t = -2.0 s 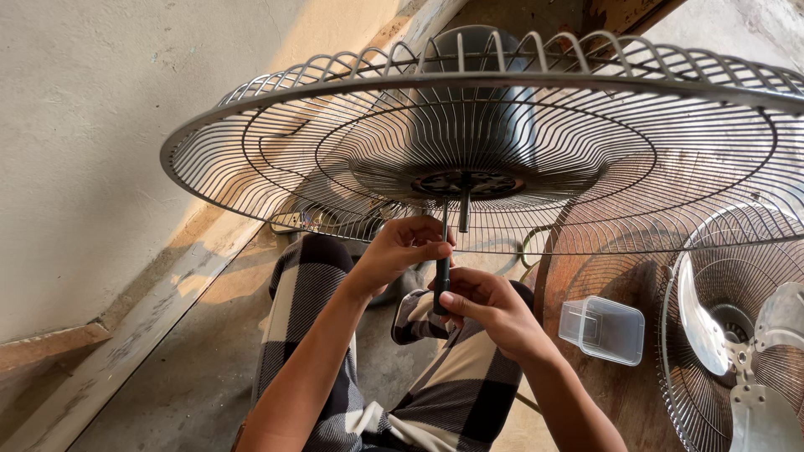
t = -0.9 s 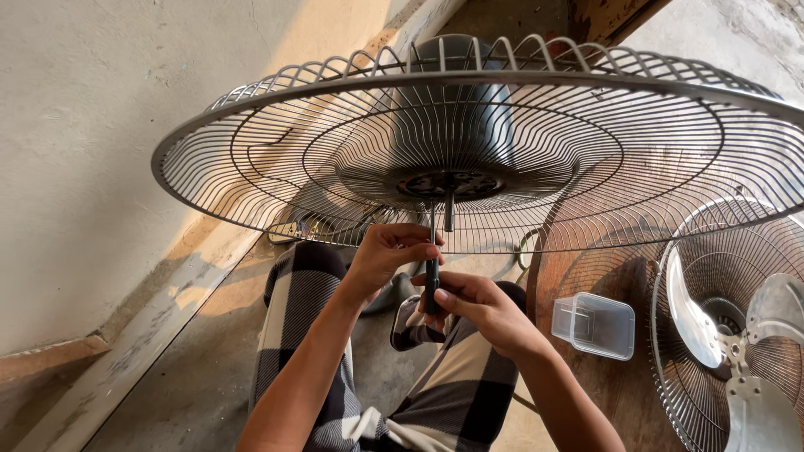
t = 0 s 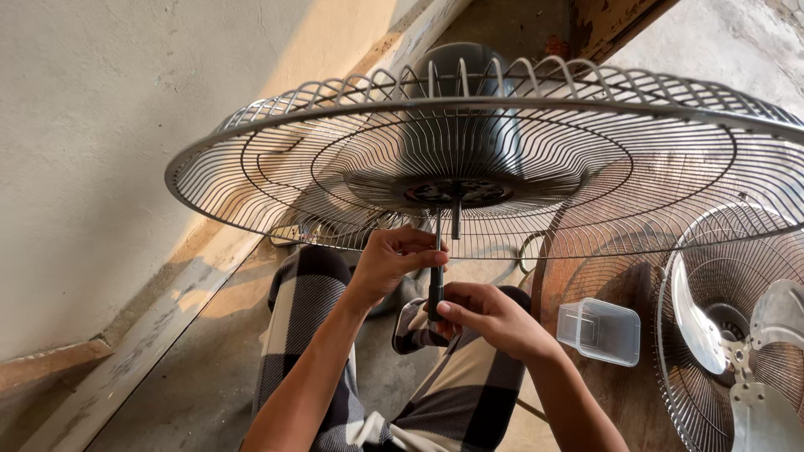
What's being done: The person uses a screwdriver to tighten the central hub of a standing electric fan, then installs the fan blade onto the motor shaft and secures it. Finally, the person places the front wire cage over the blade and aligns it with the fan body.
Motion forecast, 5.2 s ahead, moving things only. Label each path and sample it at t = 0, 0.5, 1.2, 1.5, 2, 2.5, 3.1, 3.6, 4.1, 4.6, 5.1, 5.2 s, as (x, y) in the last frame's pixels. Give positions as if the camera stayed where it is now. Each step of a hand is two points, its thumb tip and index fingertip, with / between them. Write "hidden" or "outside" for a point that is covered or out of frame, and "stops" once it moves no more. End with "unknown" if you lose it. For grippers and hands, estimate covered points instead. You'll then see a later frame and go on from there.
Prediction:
left hand: (441, 261)/(442, 249) (440, 263)/(444, 251) (436, 256)/(452, 255) (436, 256)/(448, 255) (433, 254)/(442, 254) (435, 255)/(436, 245) (440, 262)/(437, 252) (432, 258)/(450, 256) (437, 262)/(443, 254) (434, 255)/(449, 257) (436, 262)/(440, 266) (444, 267)/(437, 273)
right hand: (438, 304)/(438, 321) (433, 309)/(436, 324) (435, 309)/(439, 325) (433, 309)/(439, 327) (427, 304)/(423, 324) (427, 301)/(411, 317) (418, 311)/(419, 323) (427, 306)/(414, 313) (425, 310)/(423, 322) (424, 311)/(424, 322) (421, 324)/(431, 339) (425, 331)/(429, 344)

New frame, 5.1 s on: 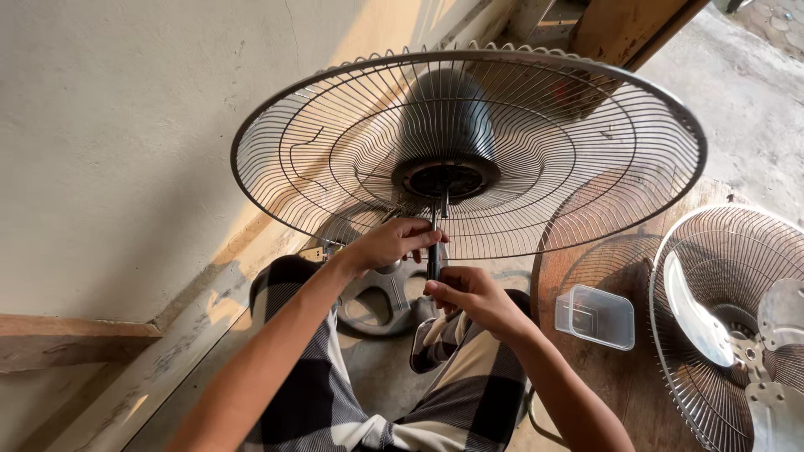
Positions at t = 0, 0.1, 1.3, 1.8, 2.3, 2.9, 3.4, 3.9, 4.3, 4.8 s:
left hand: (439, 235)/(444, 244) (445, 240)/(441, 250) (438, 233)/(446, 239) (439, 232)/(447, 235) (440, 235)/(444, 236) (439, 230)/(444, 229) (436, 226)/(451, 228) (439, 225)/(447, 231) (443, 226)/(446, 228) (443, 230)/(430, 239)
right hand: (428, 285)/(438, 304) (430, 289)/(436, 306) (434, 278)/(441, 296) (434, 275)/(433, 289) (435, 272)/(428, 284) (438, 271)/(428, 279) (435, 270)/(436, 288) (435, 265)/(427, 280) (435, 265)/(426, 281) (436, 271)/(424, 266)

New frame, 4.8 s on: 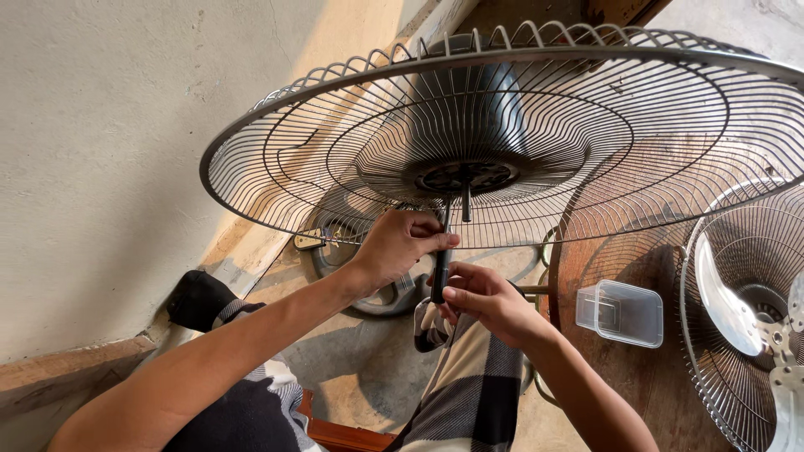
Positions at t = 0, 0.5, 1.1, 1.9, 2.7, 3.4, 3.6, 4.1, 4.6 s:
black-handled screwdriver: (442, 257) (450, 258) (450, 257) (448, 257) (450, 256) (450, 259) (450, 257) (455, 255) (458, 252)
left hand: (454, 245)/(439, 253) (451, 240)/(466, 236) (456, 244)/(462, 240) (457, 240)/(455, 245) (464, 237)/(451, 252) (465, 244)/(449, 246) (469, 241)/(451, 241) (426, 197)/(386, 234) (424, 195)/(392, 228)
right hand: (447, 292)/(432, 283) (451, 282)/(436, 282) (454, 278)/(437, 282) (456, 278)/(437, 283) (458, 279)/(436, 284) (456, 275)/(433, 276) (445, 283)/(438, 286) (457, 274)/(440, 283) (472, 268)/(451, 283)

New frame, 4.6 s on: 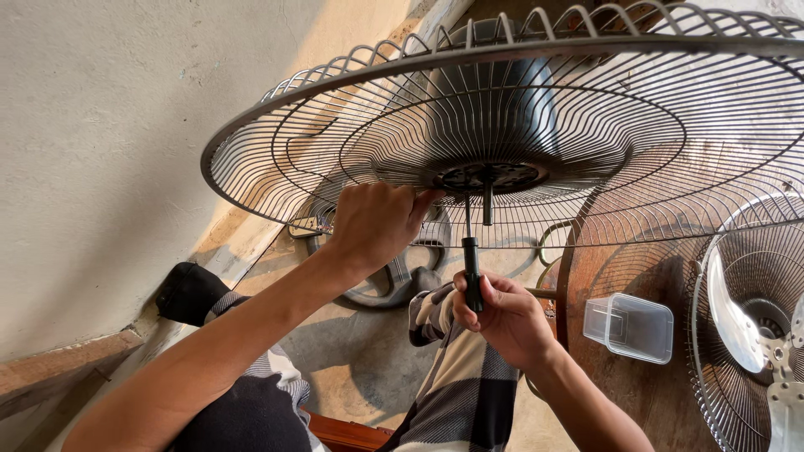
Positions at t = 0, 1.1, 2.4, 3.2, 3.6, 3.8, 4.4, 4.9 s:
left hand: (439, 195)/(403, 228) (438, 198)/(397, 233) (438, 198)/(396, 233) (438, 202)/(408, 221) (438, 204)/(421, 201) (425, 221)/(436, 191) (410, 215)/(438, 186) (409, 210)/(440, 182)
right hand: (485, 275)/(462, 289) (480, 270)/(461, 270) (486, 265)/(464, 276) (475, 257)/(456, 257) (471, 253)/(454, 250) (470, 256)/(469, 246) stops

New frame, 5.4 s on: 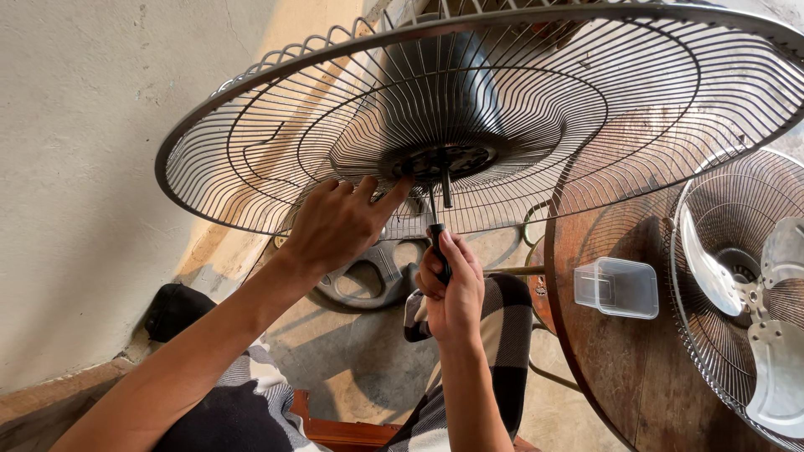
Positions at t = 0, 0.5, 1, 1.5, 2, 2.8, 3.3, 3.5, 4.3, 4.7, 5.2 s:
black-handled screwdriver: (437, 239) (438, 240) (437, 240) (434, 240) (436, 226) (431, 231) (433, 232) (432, 232) (432, 236) (432, 247) (522, 277)
left hand: (382, 200)/(405, 172) (381, 204)/(403, 173) (380, 202)/(404, 171) (380, 202)/(405, 174) (379, 204)/(403, 180) (377, 202)/(402, 180) (378, 205)/(403, 179) (377, 203)/(403, 177) (375, 202)/(404, 177) (370, 204)/(401, 179) (364, 213)/(382, 181)
right hand: (449, 237)/(435, 241) (452, 236)/(434, 240) (452, 237)/(431, 238) (446, 237)/(428, 241) (437, 224)/(430, 217) (443, 222)/(423, 227) (448, 221)/(425, 227) (448, 220)/(423, 227) (449, 222)/(423, 227) (447, 231)/(422, 235) (533, 270)/(512, 260)

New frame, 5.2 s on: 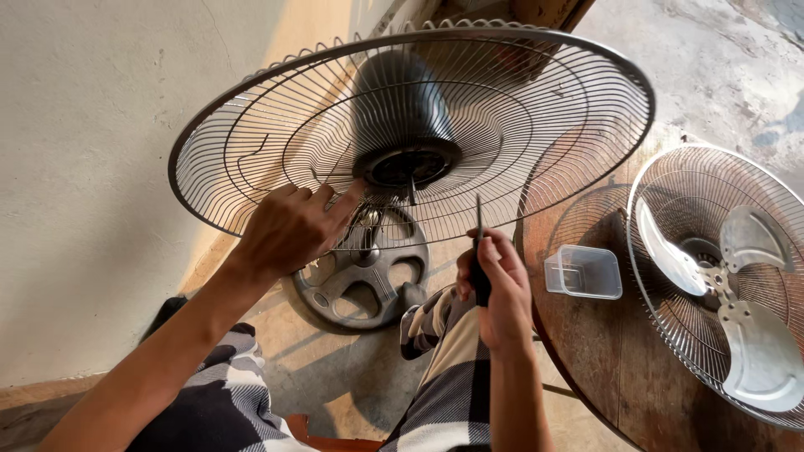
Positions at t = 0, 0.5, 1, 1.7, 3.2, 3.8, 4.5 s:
black-handled screwdriver: (480, 250) (669, 177) (641, 115) (639, 149) (751, 442) (790, 427) (769, 381)
left hand: (344, 211)/(356, 182) (355, 129)/(353, 98) (293, 70)/(270, 82) (325, 113)/(298, 96) (642, 355)/(658, 316) (726, 347)/(728, 314) (712, 329)/(720, 284)
right hand: (487, 242)/(470, 237) (630, 162)/(654, 143) (612, 102)/(609, 103) (612, 132)/(625, 111) (735, 432)/(734, 434) (782, 416)/(785, 412) (764, 376)/(781, 369)

